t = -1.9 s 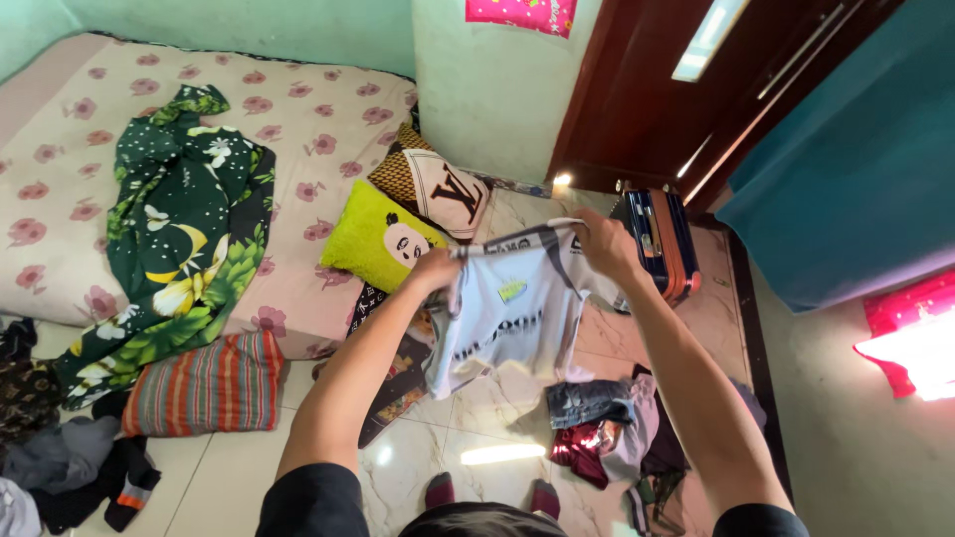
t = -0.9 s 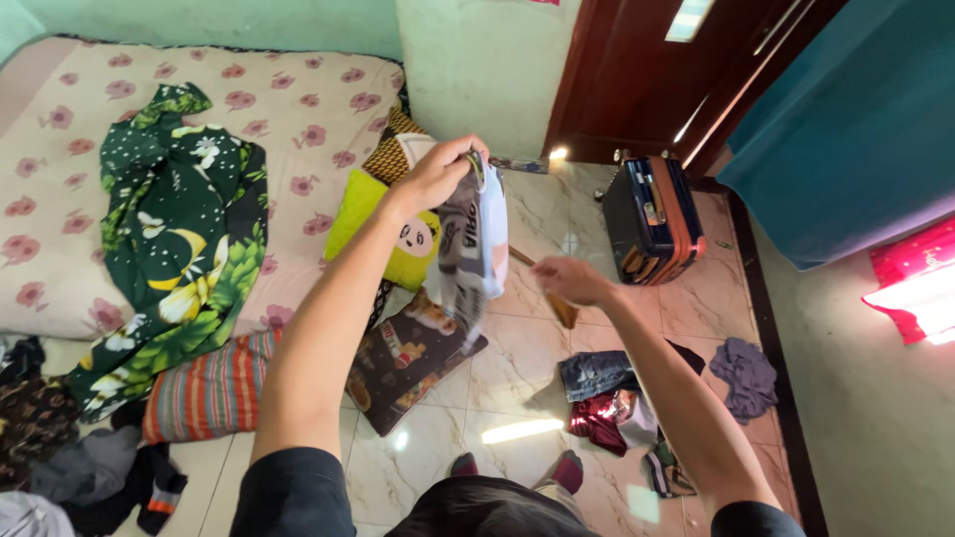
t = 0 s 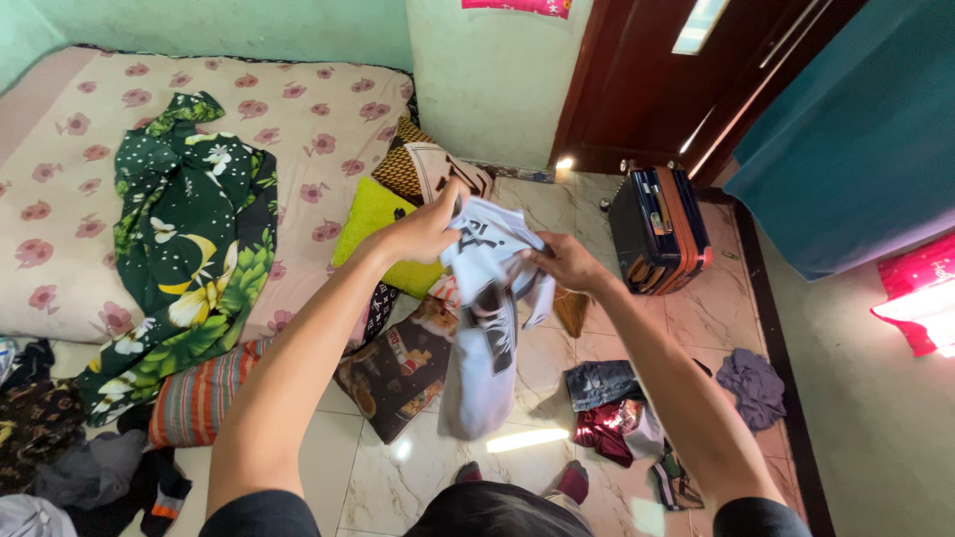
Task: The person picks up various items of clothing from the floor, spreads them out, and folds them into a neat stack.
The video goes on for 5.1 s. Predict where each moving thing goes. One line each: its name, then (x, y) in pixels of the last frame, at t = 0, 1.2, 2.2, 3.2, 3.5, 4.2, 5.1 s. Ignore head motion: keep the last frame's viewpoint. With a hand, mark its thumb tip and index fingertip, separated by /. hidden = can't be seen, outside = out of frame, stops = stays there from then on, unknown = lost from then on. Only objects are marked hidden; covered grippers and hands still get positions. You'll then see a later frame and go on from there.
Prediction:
white and gray printed jersey: (486, 306) (509, 291) (499, 278) (490, 258) (484, 253) (496, 273) (549, 278)
left hand: (460, 232)/(464, 202) (406, 279)/(390, 288) (364, 209)/(377, 218) (338, 184)/(332, 195) (324, 186)/(322, 184) (355, 236)/(356, 232) (421, 274)/(420, 268)
right hand: (531, 255)/(527, 257) (652, 250)/(641, 253) (662, 233)/(639, 245) (663, 214)/(664, 213) (663, 211)/(667, 205) (651, 225)/(648, 215) (696, 211)/(693, 209)

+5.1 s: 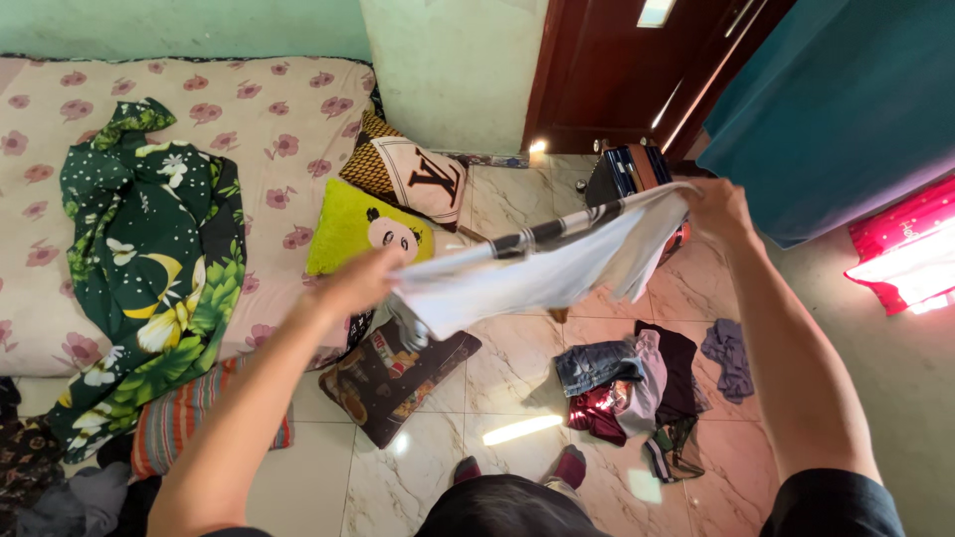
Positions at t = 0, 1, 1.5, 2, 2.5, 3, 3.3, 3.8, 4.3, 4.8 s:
white and gray printed jersey: (537, 268) (620, 343) (664, 342) (694, 330) (763, 334) (787, 322) (768, 315) (753, 307) (792, 259) (787, 255)
left hand: (405, 274)/(404, 268) (611, 337)/(574, 308) (654, 330)/(662, 327) (671, 322)/(683, 312) (652, 324)/(658, 310) (688, 310)/(712, 306) (738, 289)/(735, 275) (717, 283)/(720, 252) (744, 190)/(736, 174) (710, 243)/(730, 210)
right hand: (681, 191)/(678, 188) (644, 301)/(644, 297) (686, 334)/(675, 317) (716, 311)/(710, 304) (825, 297)/(816, 287) (874, 288)/(863, 277) (849, 292)/(841, 281) (843, 290)/(829, 284) (899, 238)/(885, 222) (837, 275)/(821, 271)

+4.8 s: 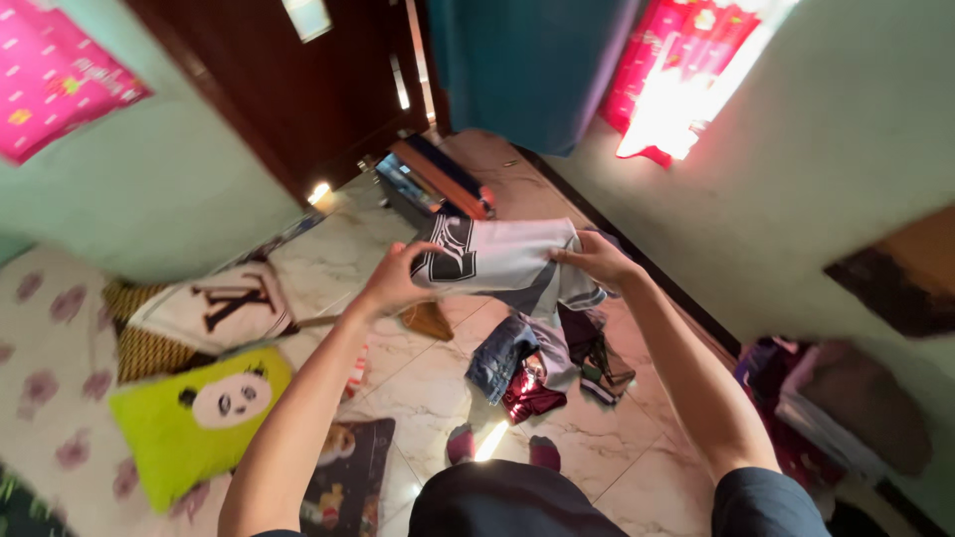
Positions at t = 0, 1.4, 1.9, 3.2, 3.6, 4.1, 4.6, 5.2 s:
white and gray printed jersey: (507, 260) (646, 396) (747, 438) (828, 423) (809, 402) (879, 400) stops
left hand: (439, 295)/(437, 251) (733, 372)/(767, 324) (812, 438)/(851, 403) (904, 411)/(898, 375) (834, 405)/(821, 373) (706, 404)/(688, 378) (541, 469)/(520, 448) (493, 443)/(478, 430)
right hand: (552, 253)/(544, 249) (731, 381)/(717, 354) (859, 431)/(861, 409) outside (908, 430)/(933, 422) (802, 383)/(792, 371) (652, 404)/(643, 397) (556, 371)/(554, 365)

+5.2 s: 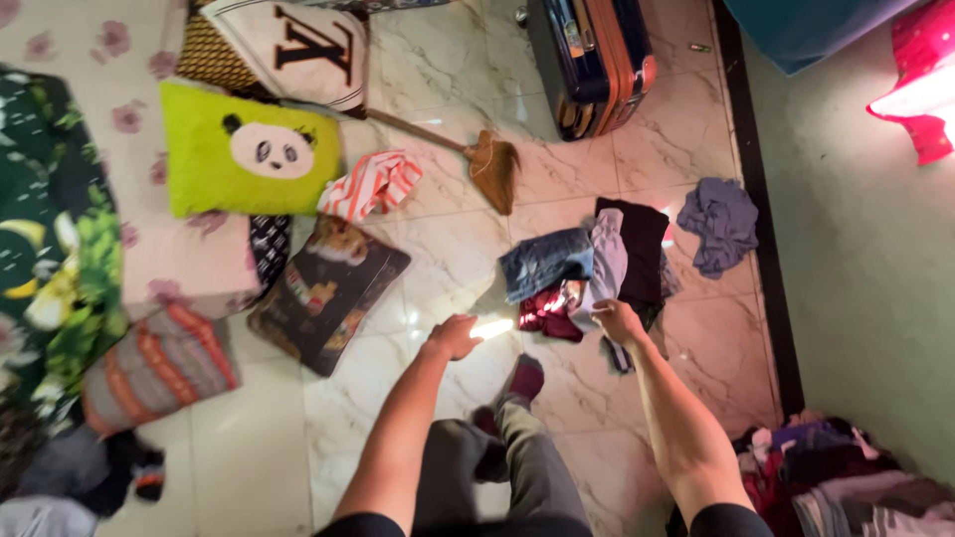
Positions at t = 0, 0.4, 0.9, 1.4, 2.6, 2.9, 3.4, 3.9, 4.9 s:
blue denim shorts: (546, 263) (546, 263) (539, 232) (494, 188) (432, 278) (412, 275) (375, 269) (318, 255) (286, 264)
left hand: (479, 342)/(473, 320) (517, 285)/(512, 272) (538, 260)/(532, 267) (482, 172)/(488, 166) (339, 286)/(355, 249) (296, 195)/(250, 155) (292, 180)/(260, 157) (235, 196)/(222, 156) (135, 154)/(148, 79)
right hand: (587, 314)/(589, 305) (573, 256)/(584, 234) (557, 227)/(562, 221) (497, 238)/(498, 207) (519, 212)/(507, 184) (487, 183)/(558, 129) (426, 245)/(445, 161) (375, 235)/(394, 166) (382, 190)/(403, 133)

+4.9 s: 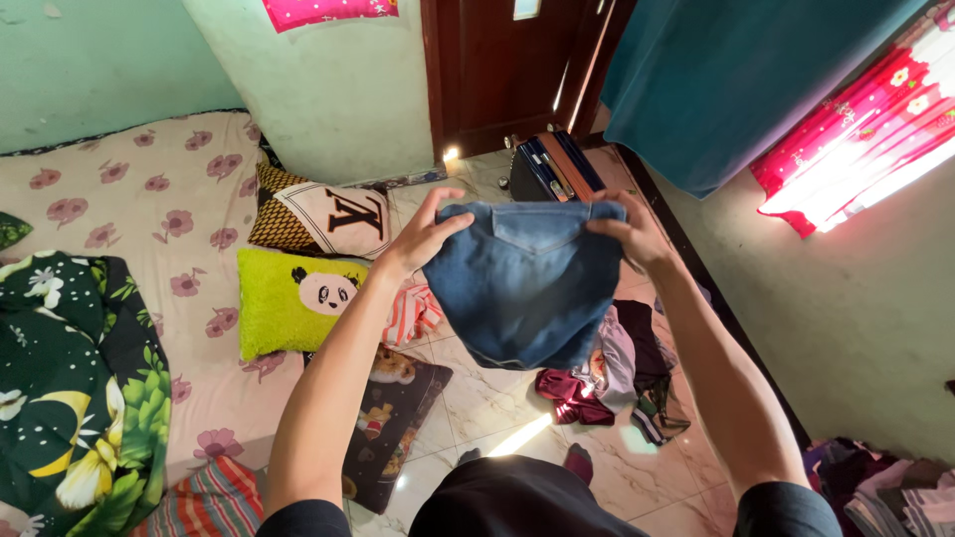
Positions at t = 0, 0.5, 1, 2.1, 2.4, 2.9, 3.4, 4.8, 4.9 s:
blue denim shorts: (525, 280) (528, 283) (562, 300) (811, 362) (863, 391) (885, 405) (900, 467) (940, 532) (940, 532)
left hand: (471, 222)/(461, 194) (493, 192)/(499, 199) (539, 271)/(521, 244) (871, 352)/(869, 337) (874, 363)/(879, 335) (893, 335)/(891, 355) (936, 422)/(929, 431) outside outside
right hand: (592, 226)/(589, 204) (640, 252)/(580, 249) (624, 277)/(613, 283) (911, 406)/(851, 393) (947, 431)/(930, 413) outside outside outside outside

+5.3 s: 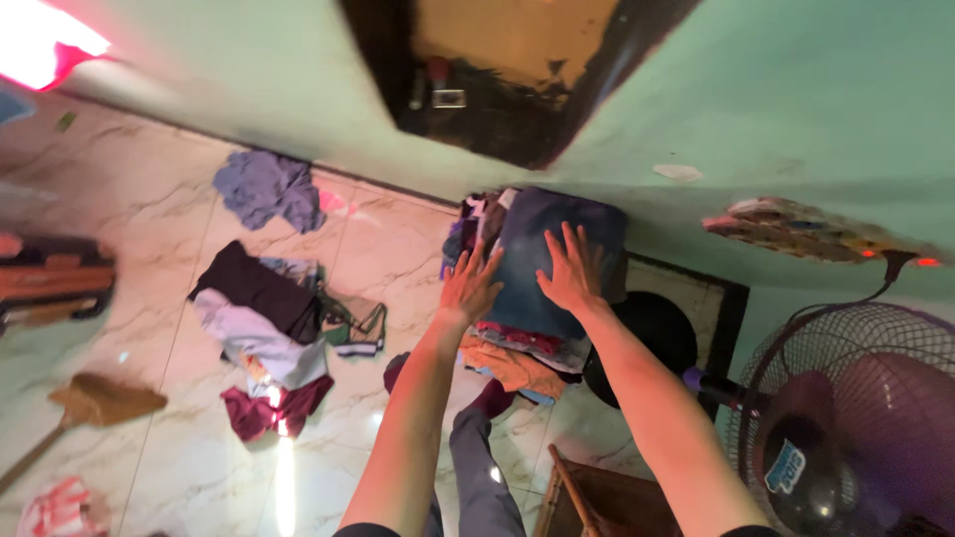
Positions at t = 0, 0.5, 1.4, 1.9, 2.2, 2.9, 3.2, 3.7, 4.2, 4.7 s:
maroon garment: (275, 409) (275, 409) (275, 409) (275, 409) (275, 409) (275, 409) (291, 425) (217, 447) (198, 492) (196, 478)
left hand: (502, 287)/(501, 248) (377, 406)/(350, 372) outside outside outside (267, 422)/(268, 419) (291, 405)/(280, 394) (214, 400)/(210, 387) (175, 439)/(164, 436) (121, 454)/(111, 449)
right hand: (537, 276)/(548, 231) (449, 387)/(442, 371) outside outside (257, 523)/(257, 516) (312, 373)/(319, 371) (310, 378)/(303, 372) (258, 401)/(227, 376) (211, 440)/(198, 430) (230, 423)/(231, 409)

